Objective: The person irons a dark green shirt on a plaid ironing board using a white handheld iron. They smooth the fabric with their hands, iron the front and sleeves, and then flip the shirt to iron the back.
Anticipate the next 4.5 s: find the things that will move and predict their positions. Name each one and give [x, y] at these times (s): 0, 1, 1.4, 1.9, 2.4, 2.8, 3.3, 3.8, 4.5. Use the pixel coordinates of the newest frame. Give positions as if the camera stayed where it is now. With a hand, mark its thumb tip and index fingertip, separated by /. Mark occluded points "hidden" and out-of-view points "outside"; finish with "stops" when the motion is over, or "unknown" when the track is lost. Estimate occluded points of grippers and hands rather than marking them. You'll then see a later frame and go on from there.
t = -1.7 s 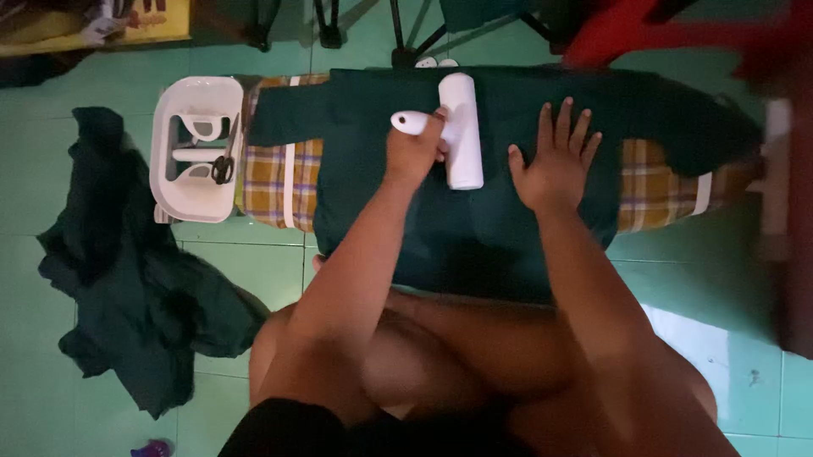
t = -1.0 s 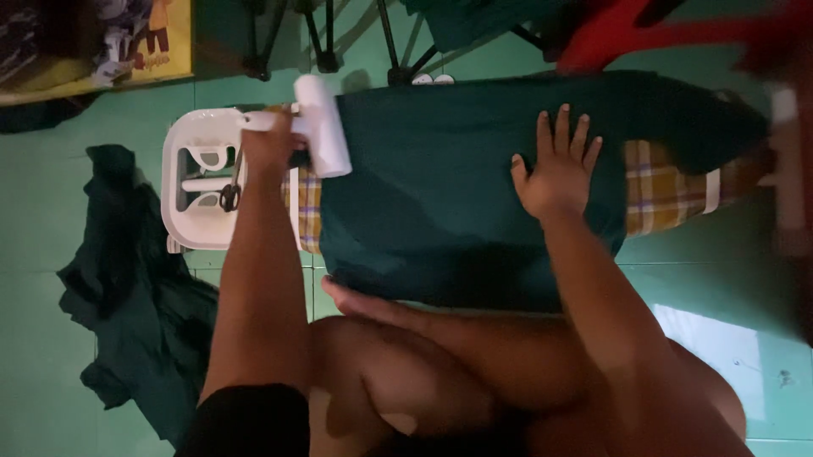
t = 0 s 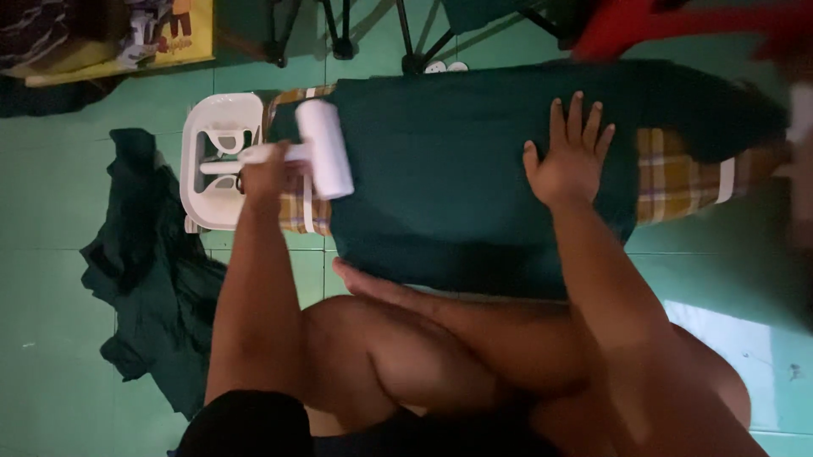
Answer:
white handheld lint roller: [319, 151] [369, 181] [349, 168] [407, 181] [334, 158] [419, 160] [389, 152] [352, 158] [388, 173]
left hand: [297, 146]/[298, 157] [342, 170]/[344, 176] [320, 155]/[325, 162] [382, 168]/[379, 178] [301, 153]/[303, 158] [391, 146]/[394, 150] [355, 142]/[363, 154] [325, 150]/[324, 160] [362, 160]/[362, 167]

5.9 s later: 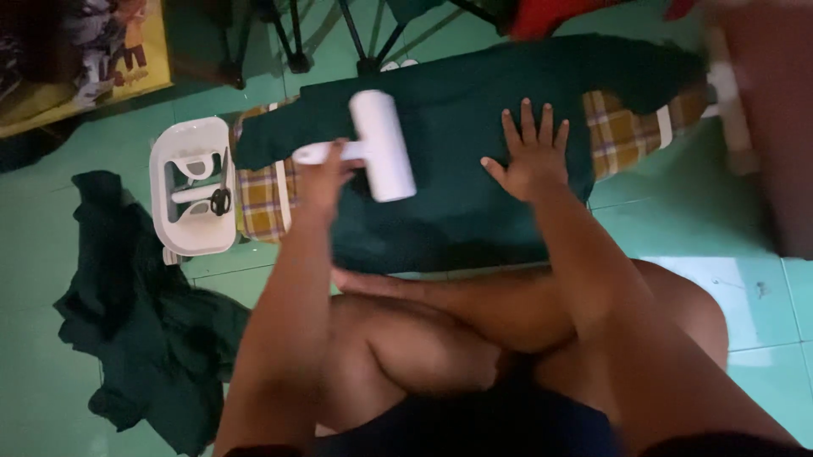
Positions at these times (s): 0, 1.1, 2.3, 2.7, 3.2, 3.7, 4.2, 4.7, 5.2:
white handheld lint roller: [375, 147] [416, 113] [337, 175] [340, 159] [331, 172] [349, 148] [310, 180] [392, 149] [306, 185]
left hand: [343, 140]/[337, 150] [399, 107]/[395, 116] [307, 168]/[309, 174] [305, 153]/[306, 155] [289, 173]/[305, 170] [319, 143]/[326, 148] [264, 184]/[276, 177] [363, 146]/[365, 145] [274, 181]/[275, 189]

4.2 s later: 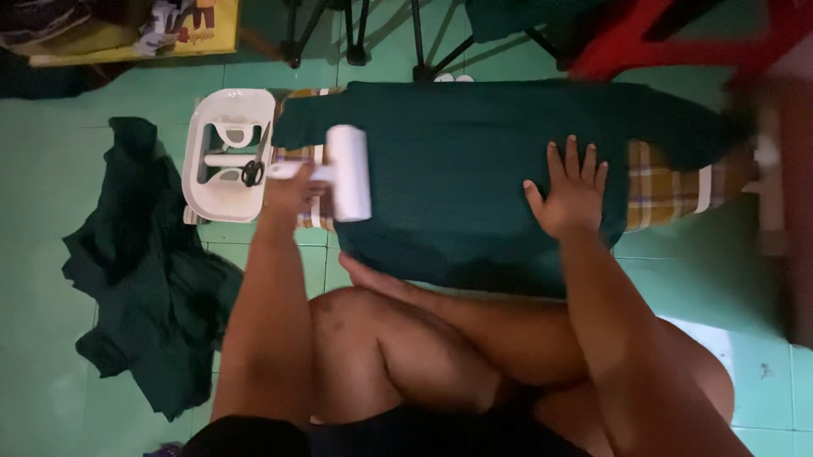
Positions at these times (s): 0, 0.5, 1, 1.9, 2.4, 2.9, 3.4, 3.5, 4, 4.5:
white handheld lint roller: [342, 173] [430, 160] [340, 177] [353, 176] [427, 173] [323, 181] [455, 198] [455, 203] [324, 178] [446, 181]
left hand: [297, 168]/[309, 162] [404, 151]/[404, 150] [311, 167]/[310, 175] [327, 162]/[320, 169] [401, 159]/[401, 160] [303, 169]/[299, 172] [438, 180]/[437, 184] [441, 181]/[438, 186] [297, 175]/[287, 175] [433, 167]/[428, 172]

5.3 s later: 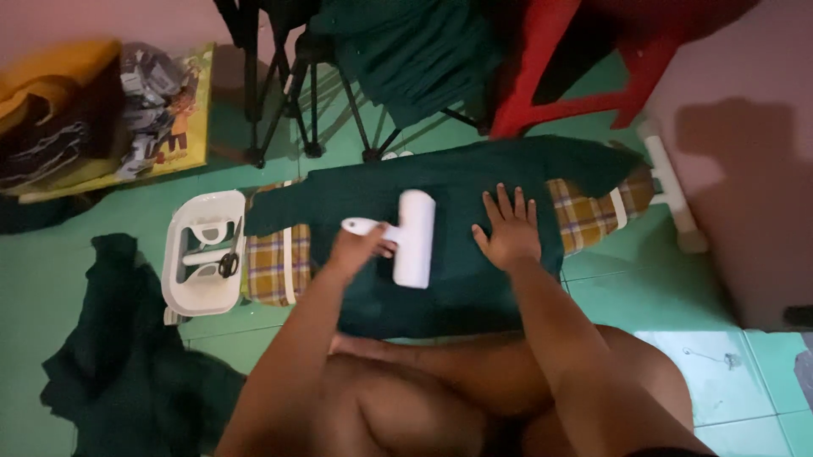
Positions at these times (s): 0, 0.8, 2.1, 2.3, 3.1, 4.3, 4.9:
white handheld lint roller: [408, 237] [361, 232] [391, 244] [336, 249] [233, 263] stops
dark green shirt: [432, 239] [432, 239] [432, 239] [432, 239] [432, 239] [424, 237] [426, 188]
left hand: [388, 228]/[390, 233] [336, 228]/[334, 230] [370, 230]/[369, 233] [308, 237]/[311, 249] [219, 268]/[261, 274] [322, 289]/[310, 291] [302, 192]/[305, 197]
right hand: [475, 225]/[486, 195] [474, 227]/[487, 195] [475, 225]/[487, 195] [474, 225]/[487, 194] [473, 223]/[486, 193] [556, 243]/[568, 241] [568, 143]/[574, 142]

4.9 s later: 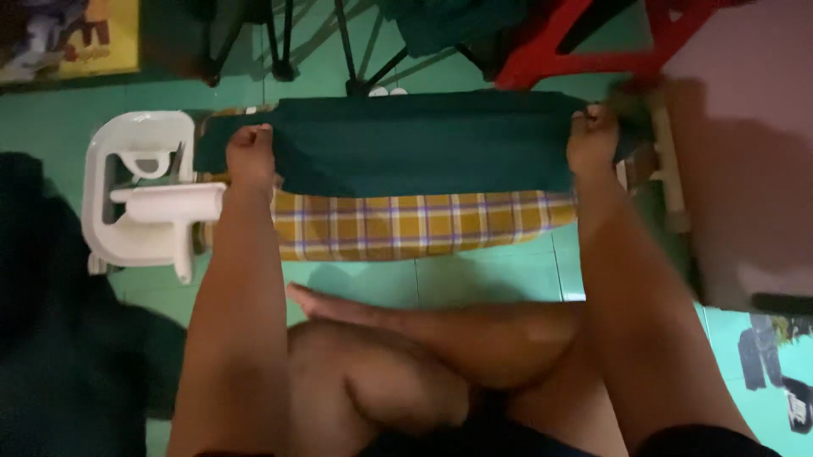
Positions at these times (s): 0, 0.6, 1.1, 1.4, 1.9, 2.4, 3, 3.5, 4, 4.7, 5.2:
white handheld lint roller: [178, 207] [178, 207] [178, 207] [178, 207] [178, 207] [178, 207] [168, 209] [153, 196] [352, 158] [472, 169] [461, 201]
dark green shirt: [422, 143] [416, 133] [421, 135] [440, 147] [432, 180] [430, 189] stops
left hand: [269, 129]/[272, 136] [290, 95]/[275, 95] [304, 109]/[287, 113] [296, 112]/[282, 120] [302, 157]/[279, 158] [313, 187]/[282, 164] [212, 222]/[161, 198] [164, 215]/[151, 218] [387, 194]/[393, 191] [383, 205]/[361, 181] [379, 197]/[352, 173]
right hand: [582, 111]/[587, 110] [534, 91]/[558, 73] [533, 115]/[555, 113] [581, 129]/[611, 133] [563, 144]/[591, 145] [566, 178]/[580, 163] [500, 222]/[513, 190] [497, 255]/[509, 201] [482, 217]/[483, 206] [522, 160]/[525, 159] [484, 178]/[477, 189]

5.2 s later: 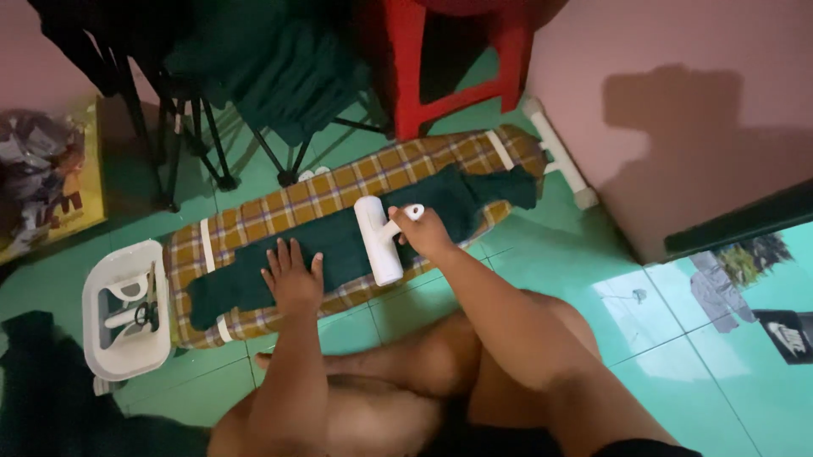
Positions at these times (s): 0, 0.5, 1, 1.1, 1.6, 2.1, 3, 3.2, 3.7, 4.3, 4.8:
white handheld lint roller: [384, 237] [418, 215] [390, 202] [365, 226] [473, 188] [368, 234] [383, 234] [428, 211] [369, 229] [463, 184] [424, 215]
left hand: [318, 255]/[292, 243] [310, 260]/[282, 246] [304, 262]/[275, 252] stops
right hand: [393, 213]/[393, 224] [436, 204]/[445, 198] [421, 181]/[421, 184] [390, 205]/[392, 209] [494, 150]/[499, 150] [389, 214]/[391, 221] [401, 209]/[408, 213] [453, 184]/[462, 189] [397, 200]/[402, 208] [476, 157]/[489, 162] [454, 189]/[460, 199]

